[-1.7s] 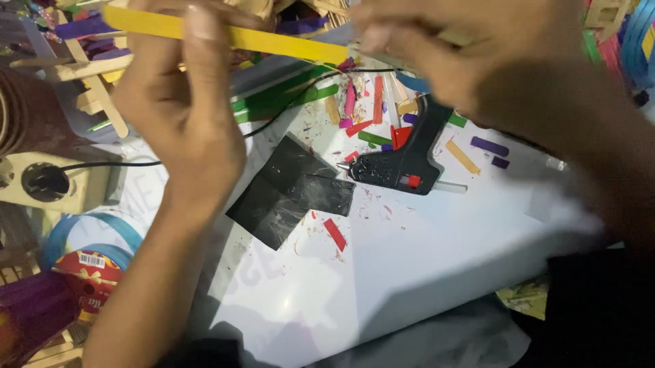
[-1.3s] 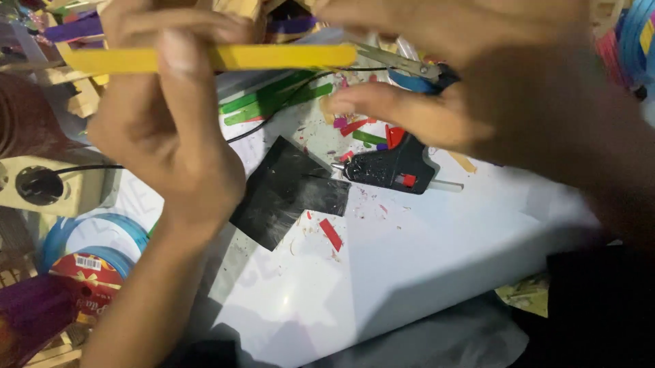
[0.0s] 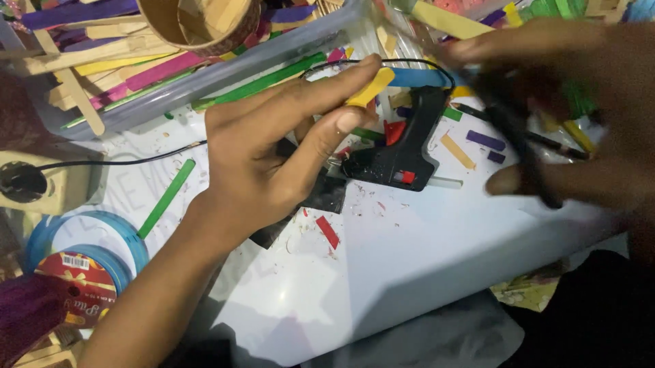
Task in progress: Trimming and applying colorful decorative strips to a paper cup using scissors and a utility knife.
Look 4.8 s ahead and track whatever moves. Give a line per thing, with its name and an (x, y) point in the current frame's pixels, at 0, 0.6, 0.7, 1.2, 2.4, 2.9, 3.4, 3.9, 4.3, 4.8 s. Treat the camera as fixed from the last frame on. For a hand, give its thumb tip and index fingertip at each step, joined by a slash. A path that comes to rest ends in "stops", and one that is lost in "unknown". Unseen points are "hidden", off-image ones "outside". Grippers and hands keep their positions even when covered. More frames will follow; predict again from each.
yellow craft stick: (363, 95) (365, 121) (361, 118) (330, 80) (354, 94) (352, 98) (359, 103) (357, 112) stops
scissors with black and orange handles: (481, 90) (438, 131) (435, 131) (400, 98) (424, 125) (418, 123) (418, 124) (419, 129) (415, 127) (415, 124)
left hand: (353, 116)/(364, 65) (367, 132)/(378, 96) (362, 129)/(378, 95) (331, 88)/(350, 52) (351, 110)/(364, 66) (353, 111)/(363, 68) (358, 115)/(367, 69) (359, 116)/(376, 84) stops
right hand: (500, 188)/(462, 41) (450, 227)/(414, 126) (446, 223)/(414, 138) (396, 173)/(371, 55) (433, 214)/(417, 91) (429, 213)/(417, 91) (423, 209)/(416, 78) (422, 213)/(420, 84) (415, 211)/(415, 87) (418, 213)/(414, 87)

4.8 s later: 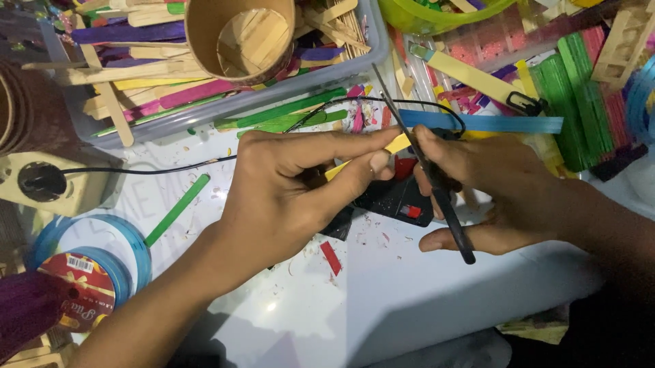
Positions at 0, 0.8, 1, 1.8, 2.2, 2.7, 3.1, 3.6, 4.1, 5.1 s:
yellow craft stick: (377, 153) (382, 161) (380, 160) (383, 167) (386, 168) (388, 170) (366, 142) (365, 140) (368, 140) (362, 169)
scissors with black and orange handles: (427, 168) (431, 172) (426, 171) (431, 177) (433, 174) (453, 140) (527, 60) (517, 59) (529, 59) (483, 87)
left hand: (382, 162)/(394, 133) (382, 168)/(402, 139) (381, 167)/(401, 136) (389, 176)/(407, 143) (390, 179)/(407, 145) (394, 178)/(413, 142) (372, 148)/(402, 110) (371, 149)/(393, 110) (375, 149)/(393, 118) (369, 150)/(363, 109)
right hand: (422, 250)/(430, 136) (426, 261)/(434, 138) (426, 259)/(433, 136) (429, 264)/(435, 144) (427, 268)/(440, 150) (432, 217)/(468, 120) (486, 66)/(499, 50) (464, 71)/(466, 60) (477, 69)/(489, 51) (513, 124)/(486, 109)

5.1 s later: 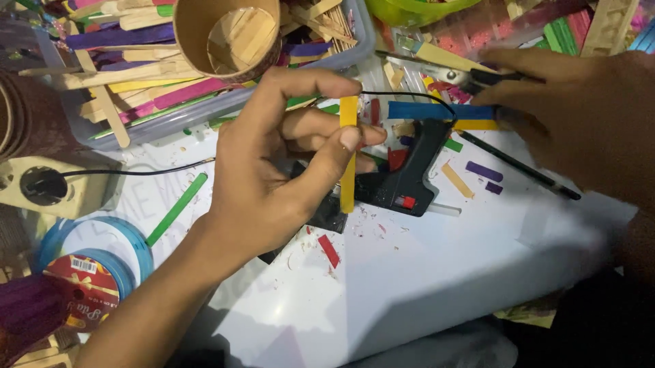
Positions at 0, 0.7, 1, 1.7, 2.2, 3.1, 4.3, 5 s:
yellow craft stick: (348, 153) (303, 113) (303, 121) (349, 148) (353, 153) (352, 153) (360, 151) (456, 83)
red printed paper cup with colored strips: (227, 33) (227, 33) (227, 33) (227, 33) (227, 33) (227, 33) (227, 33) (257, 38)
scissors with black and orange handles: (471, 74) (512, 67) stops
black hot glue gun: (404, 181) (396, 188) (451, 135) (475, 111) (460, 115) (475, 115) (402, 183) (405, 179)
left hand: (354, 135)/(347, 96) (303, 89)/(302, 62) (306, 98)/(303, 75) (362, 138)/(351, 115) (367, 143)/(350, 129) (365, 143)/(352, 125) (371, 157)/(361, 152) (269, 49)/(247, 70)
right hand: (503, 109)/(476, 95) (430, 163)/(389, 159) (452, 161)/(423, 122) (450, 146)/(452, 84) (443, 145)/(446, 90) (453, 147)/(454, 89) (411, 222)/(406, 165) (463, 100)/(473, 79)

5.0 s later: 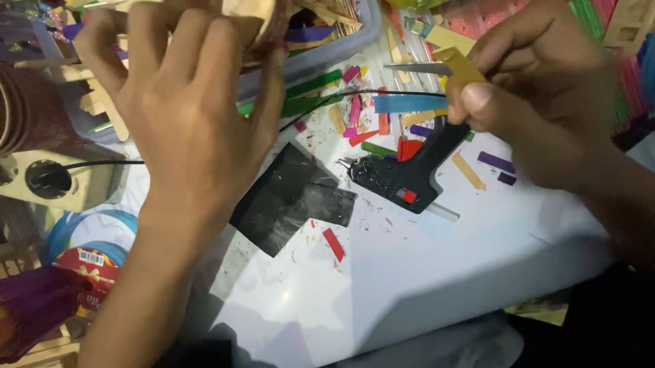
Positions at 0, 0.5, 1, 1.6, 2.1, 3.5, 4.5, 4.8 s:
yellow craft stick: (463, 70) (454, 90) (437, 109) (433, 119) (429, 123) stops
red printed paper cup with colored strips: (246, 26) (366, 97) (361, 107) (355, 98) (364, 88) (359, 87) (362, 82) (362, 83)
left hand: (261, 37)/(237, 60) (341, 112)/(358, 99) (357, 125)/(355, 121) (358, 126)/(336, 115) (355, 128)/(329, 124) (357, 124)/(330, 129) (356, 117)/(335, 113) (355, 117)/(333, 114)
right hand: (470, 88)/(481, 65) (471, 107)/(476, 79) (465, 124)/(439, 95) (446, 140)/(429, 117) (439, 139)/(432, 119) (436, 131)/(421, 120) (422, 128)/(419, 121) (422, 125)/(418, 126)

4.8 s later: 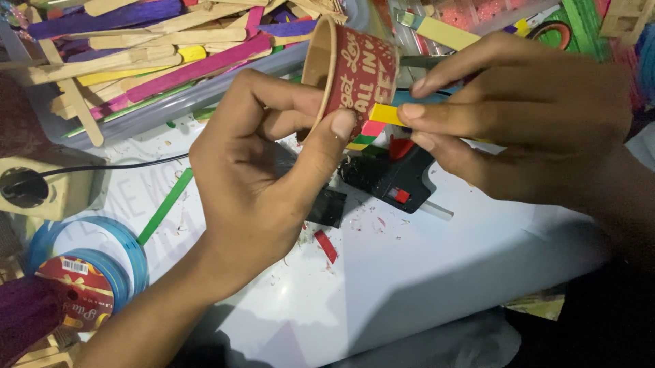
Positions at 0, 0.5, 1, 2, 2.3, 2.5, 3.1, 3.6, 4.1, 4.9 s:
yellow craft stick: (420, 120) (430, 126) (435, 128) (463, 121) (400, 141) (399, 142) (391, 146) (479, 48) (439, 48) (443, 58)
red printed paper cup with colored strips: (351, 83) (353, 84) (352, 87) (368, 103) (358, 113) (359, 112) (358, 109) (327, 87) (338, 114) (336, 110)
left hand: (346, 119)/(322, 115) (345, 115)/(323, 118) (345, 116)/(325, 116) (380, 151)/(362, 145) (386, 155)/(347, 140) (382, 154)/(341, 143) (384, 156)/(338, 120) (340, 121)/(315, 75) (323, 113)/(350, 82) (361, 136)/(365, 112)
right hand: (417, 123)/(413, 125) (414, 125)/(410, 128) (412, 129)/(410, 127) (400, 138)/(425, 129) (384, 149)/(412, 136) (386, 146)/(409, 137) (393, 145)/(402, 141) (389, 167)/(399, 142) (384, 144)/(389, 123) (385, 155)/(393, 132)

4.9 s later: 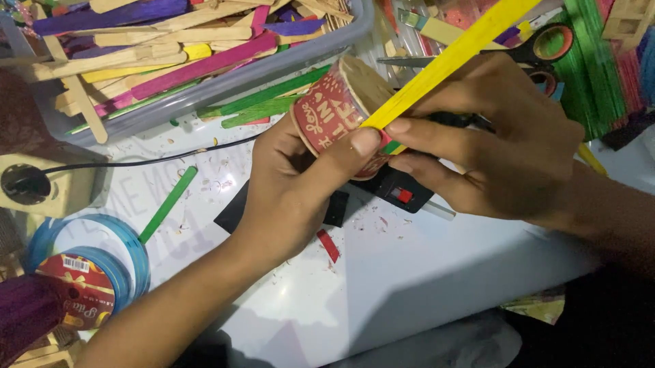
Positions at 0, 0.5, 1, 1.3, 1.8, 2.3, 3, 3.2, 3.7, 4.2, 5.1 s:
yellow craft stick: (450, 59) (450, 64) (471, 62) (451, 117) (396, 131) (393, 137) (388, 141) (433, 98) (271, 13) (202, 13) (323, 41)
red printed paper cup with colored strips: (343, 110) (341, 108) (349, 101) (348, 102) (361, 107) (363, 111) (355, 111) (325, 87) (248, 38) (236, 55) (260, 64)
scissors with black and orange handles: (496, 57) (496, 57) (496, 57) (496, 57) (496, 57) (496, 57) (496, 57) (496, 57) (477, 65) (489, 77) (413, 109)
left hand: (368, 137)/(372, 113) (364, 154)/(369, 133) (374, 138)/(377, 108) (373, 137)/(372, 114) (386, 142)/(376, 137) (384, 145)/(380, 138) (387, 145)/(379, 134) (364, 125)/(361, 112) (280, 72)/(267, 65) (224, 73)/(221, 39) (296, 114)/(276, 92)
right hand: (391, 156)/(399, 132) (392, 139)/(392, 136) (391, 149)/(406, 117) (441, 155)/(441, 122) (436, 148)/(408, 135) (441, 155)/(404, 144) (409, 142)/(404, 141) (432, 131)/(443, 115) (533, 71)/(498, 37) (538, 114)/(500, 62) (446, 179)/(436, 83)

